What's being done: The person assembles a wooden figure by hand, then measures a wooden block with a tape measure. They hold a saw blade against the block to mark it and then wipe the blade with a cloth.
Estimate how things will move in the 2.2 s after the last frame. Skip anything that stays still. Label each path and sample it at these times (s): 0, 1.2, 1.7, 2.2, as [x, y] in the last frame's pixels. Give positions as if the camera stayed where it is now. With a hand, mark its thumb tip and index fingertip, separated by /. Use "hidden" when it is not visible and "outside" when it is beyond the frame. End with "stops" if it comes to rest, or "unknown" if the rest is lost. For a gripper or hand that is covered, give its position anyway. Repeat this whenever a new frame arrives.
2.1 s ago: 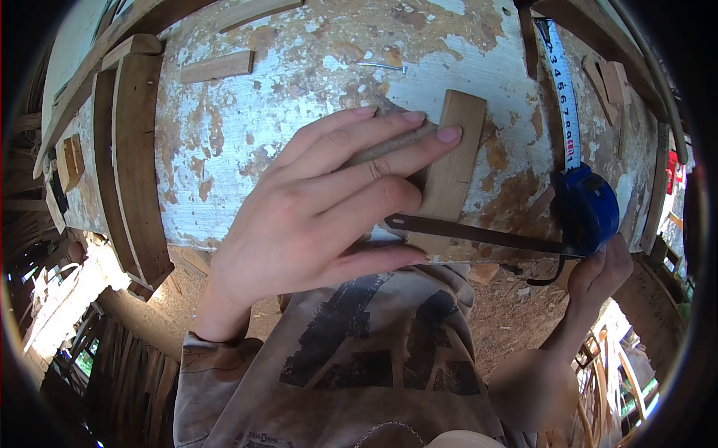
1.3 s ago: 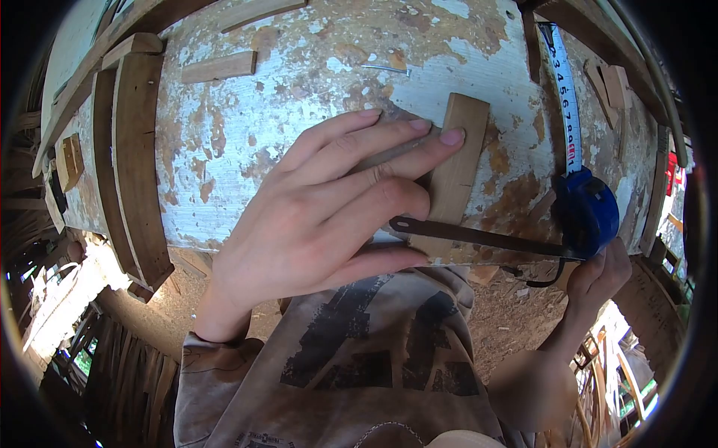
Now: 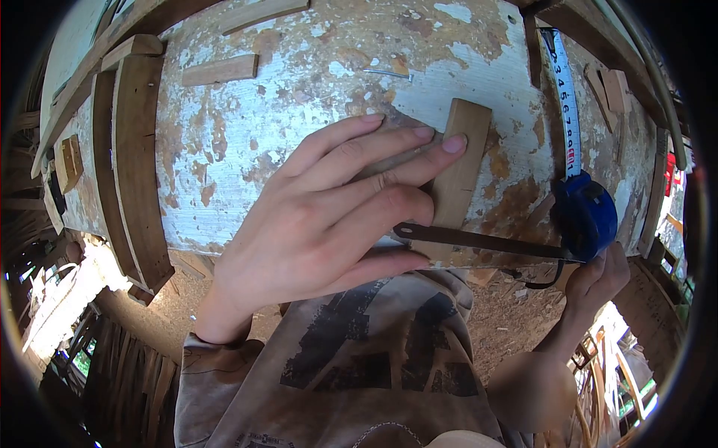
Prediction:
left hand: [410, 268]/[398, 219] [409, 266]/[409, 213] stops
right hand: [604, 249]/[592, 235] [592, 255]/[576, 252] [594, 255]/[581, 257] [598, 256]/[585, 258]

